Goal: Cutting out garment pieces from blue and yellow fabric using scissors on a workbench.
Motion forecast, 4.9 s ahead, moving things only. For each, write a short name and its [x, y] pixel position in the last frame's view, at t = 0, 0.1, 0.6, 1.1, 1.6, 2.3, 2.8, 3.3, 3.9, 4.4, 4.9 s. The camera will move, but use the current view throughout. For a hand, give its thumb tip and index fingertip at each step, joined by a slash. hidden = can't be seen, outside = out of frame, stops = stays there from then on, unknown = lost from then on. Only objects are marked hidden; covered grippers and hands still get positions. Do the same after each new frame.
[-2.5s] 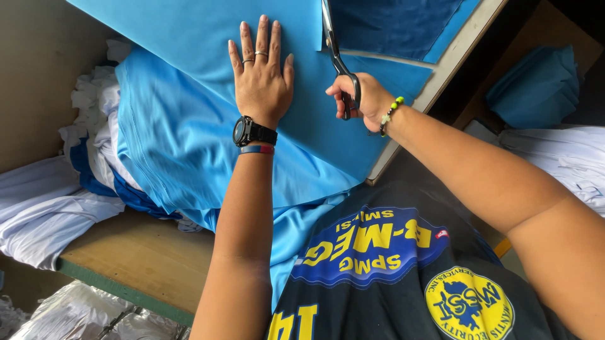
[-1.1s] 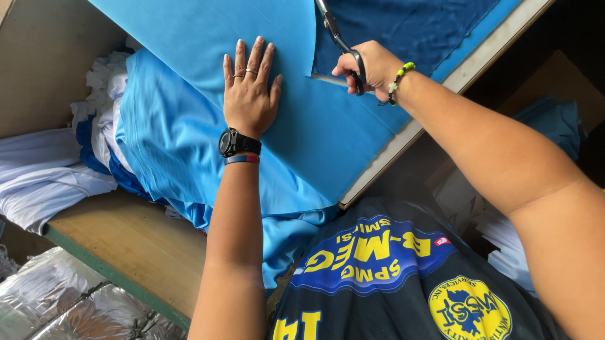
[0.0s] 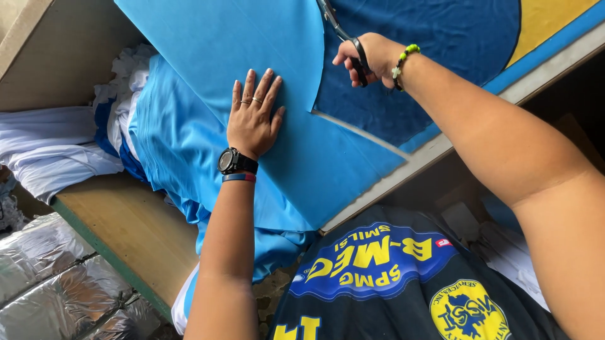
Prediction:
black-handled tailor's scissors: [344, 36] [342, 27] outside outside outside outside outside outside outside outside outside
large light blue fabric sheet: [222, 109] [222, 109] [222, 109] [222, 109] [222, 109] [222, 109] [234, 149] [432, 118] stops
left hand: [283, 108]/[280, 78] [283, 108]/[280, 78] [282, 108]/[279, 78] [282, 108]/[278, 78] [282, 108]/[279, 78] [281, 107]/[278, 77] [278, 125]/[272, 96] [393, 98]/[394, 75] outside outside outside
right hand: [335, 60]/[346, 61] [332, 52]/[345, 55] [322, 24]/[334, 28] outside outside unknown

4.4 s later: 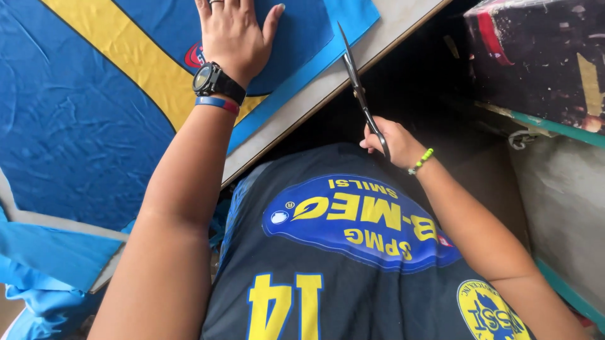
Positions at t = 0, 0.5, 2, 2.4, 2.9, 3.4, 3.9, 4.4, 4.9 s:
black-handled tailor's scissors: [360, 94] [352, 89] [334, 35] [325, 14] outside outside outside outside outside
right hand: [363, 142]/[370, 146] [354, 133]/[361, 138] [335, 86]/[342, 94] [327, 69]/[333, 77] [316, 48]/[326, 54] [374, 25]/[387, 23] outside outside outside

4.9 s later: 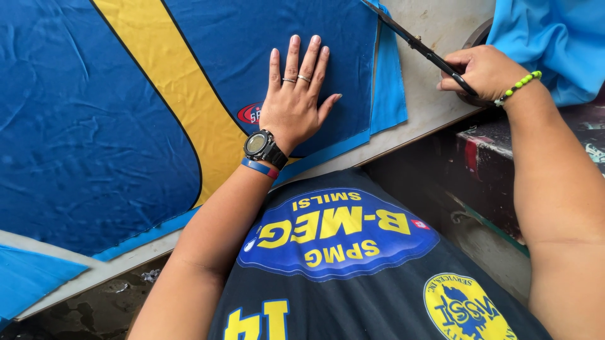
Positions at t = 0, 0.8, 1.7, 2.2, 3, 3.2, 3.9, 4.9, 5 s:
black-handled tailor's scissors: [419, 46] [400, 50] [375, 39] [365, 29] [351, 0] outside outside outside outside
right hand: [441, 86]/[444, 85] [415, 97]/[426, 100] [379, 94]/[390, 97] [364, 80]/[374, 83] [353, 52]/[352, 63] [347, 43]/[347, 54] [333, 2]/[334, 14] outside outside

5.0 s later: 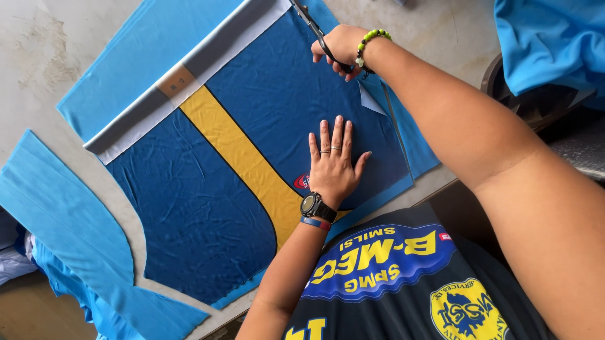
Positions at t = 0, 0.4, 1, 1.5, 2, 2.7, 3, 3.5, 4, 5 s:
black-handled tailor's scissors: [315, 28] [317, 22] [455, 111] [407, 151] [353, 131] [380, 250] [381, 257] [366, 255] [366, 251] [317, 254]
dark blue and yellow printed garment panel: [236, 151] [236, 151] [233, 145] [229, 164] [252, 294] stops
long narrow light blue fabric strip: hidden hidden [306, 236] [306, 236] [306, 236] [306, 236] [265, 268] [263, 269] [266, 268] [260, 260]
left hand: [370, 153]/[350, 121] [371, 153]/[350, 121] [218, 86]/[179, 68] [204, 90]/[151, 81] [361, 230]/[362, 223] [313, 271]/[325, 267] [321, 262]/[319, 271] [320, 263]/[317, 271] [322, 262]/[321, 271] [325, 263]/[326, 266]
right hand: [315, 57]/[329, 61] [317, 50]/[330, 55] [460, 152]/[461, 156] [429, 191]/[435, 192] [390, 145]/[397, 134] [413, 276]/[419, 275] [410, 284]/[417, 281] [397, 280]/[400, 274] [394, 273]/[407, 266] [343, 280]/[352, 272]

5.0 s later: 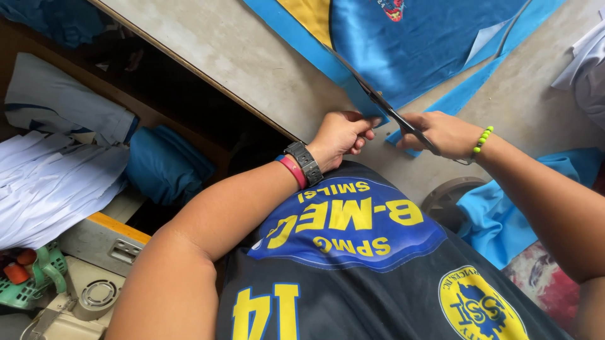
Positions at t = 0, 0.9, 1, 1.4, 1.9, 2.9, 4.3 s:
black-handled tailor's scissors: [380, 102] [356, 71] [350, 65] [339, 54] [319, 36] outside outside
long narrow light blue fabric strip: [317, 55] [305, 42] [303, 42] [302, 40] [295, 34] [281, 16] [272, 8]
left hand: [379, 119]/[374, 125] [378, 120]/[373, 128] [378, 121]/[374, 128] [378, 122]/[375, 130] [379, 122]/[374, 133] [377, 125]/[372, 142] [382, 130]/[371, 139]
right hand: [400, 146]/[407, 145] [380, 118]/[393, 125] [372, 113]/[386, 118] [360, 103]/[380, 108] [342, 83]/[361, 87] [290, 37]/[312, 40] outside

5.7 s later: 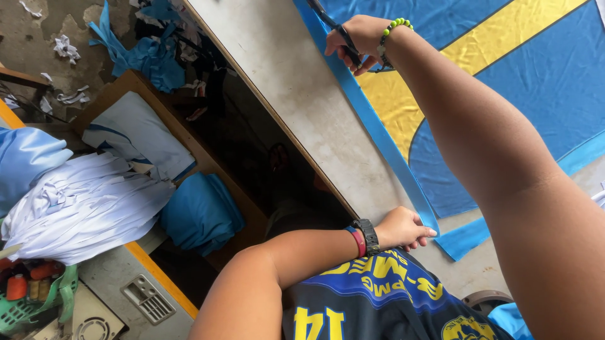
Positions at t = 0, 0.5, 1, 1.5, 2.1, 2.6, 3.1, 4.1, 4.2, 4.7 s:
black-handled tailor's scissors: [335, 26] [373, 38] [531, 162] [516, 223] outside outside outside [586, 204] [593, 199] [573, 203]
dark blue and yellow printed garment panel: [477, 55] [477, 55] [477, 55] [477, 55] [477, 55] outside outside [495, 62] stops
large light blue fabric sheet: hidden hidden hidden outside outside [508, 74] stops
long narrow light blue fabric strip: [369, 118] [356, 133] [146, 74] outside hidden hidden hidden hidden hidden hidden
left hand: [436, 233]/[428, 238] [334, 277]/[332, 271] [9, 30]/[18, 44] outside [213, 41]/[197, 20] outside outside [526, 115]/[535, 80] [558, 115]/[567, 94] [563, 128]/[573, 89]
right hand: [328, 49]/[342, 59] [369, 71]/[393, 88] [518, 184]/[514, 207] [509, 237]/[495, 247] outside outside [586, 152]/[588, 153] [583, 245]/[588, 249] [583, 237]/[588, 244] [574, 256]/[580, 261]

